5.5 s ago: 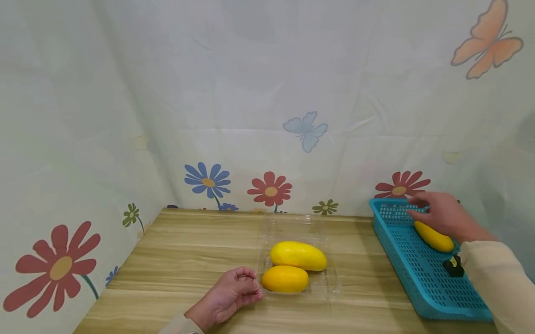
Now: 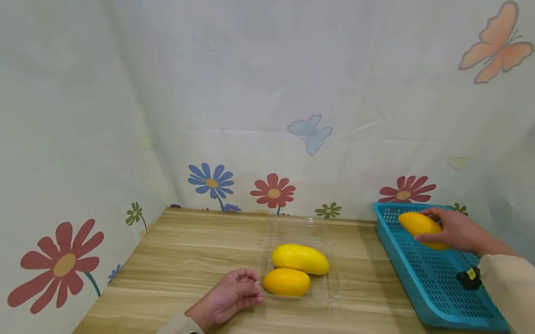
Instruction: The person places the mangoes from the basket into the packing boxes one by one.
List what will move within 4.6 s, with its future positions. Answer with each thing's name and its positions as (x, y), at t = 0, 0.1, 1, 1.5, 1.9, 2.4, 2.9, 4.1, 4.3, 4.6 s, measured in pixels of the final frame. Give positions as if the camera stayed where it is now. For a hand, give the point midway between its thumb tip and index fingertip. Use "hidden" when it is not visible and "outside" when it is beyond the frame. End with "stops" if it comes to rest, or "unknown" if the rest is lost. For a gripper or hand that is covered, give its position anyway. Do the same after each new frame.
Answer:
orange-yellow mango: (423, 229) (420, 229) (387, 232) (375, 238) (363, 246) (351, 252) (338, 254) (321, 266) (320, 269) (322, 274)
right hand: (408, 225) (404, 226) (374, 230) (360, 235) (347, 241) (336, 245) (326, 247) (305, 256) (304, 260) (306, 264)

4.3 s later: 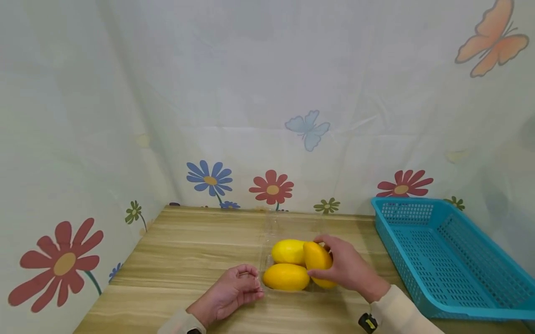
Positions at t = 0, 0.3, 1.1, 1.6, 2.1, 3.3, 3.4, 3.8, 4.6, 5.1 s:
orange-yellow mango: (319, 263) (321, 268) (323, 273) stops
left hand: (254, 275) (255, 275) (255, 276) (255, 275) (255, 277) (253, 270) (251, 263) (249, 239) (257, 230) (260, 228)
right hand: (303, 255) (305, 259) (314, 258) (313, 259) (311, 261) (314, 243) (316, 240) (324, 229) stops

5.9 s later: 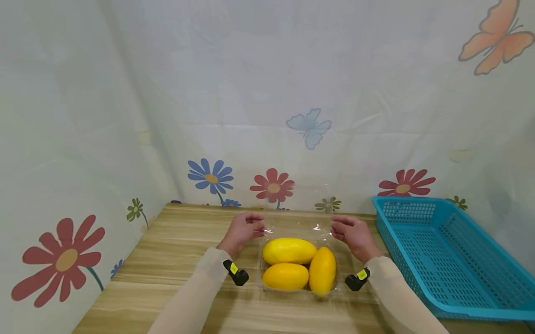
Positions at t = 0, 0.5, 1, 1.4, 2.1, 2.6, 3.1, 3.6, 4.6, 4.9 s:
left hand: (259, 219) (259, 218) (258, 222) (257, 222) (257, 227) (257, 236) (257, 238) (258, 239) (256, 256) (255, 266)
right hand: (326, 218) (327, 219) (329, 223) (330, 223) (329, 230) (326, 241) (326, 239) (325, 240) (330, 255) (331, 265)

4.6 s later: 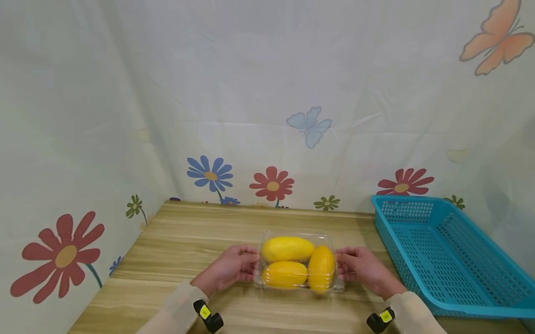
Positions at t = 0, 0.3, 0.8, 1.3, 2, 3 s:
left hand: (255, 254) (254, 263) stops
right hand: (328, 253) (329, 263) (330, 265) stops

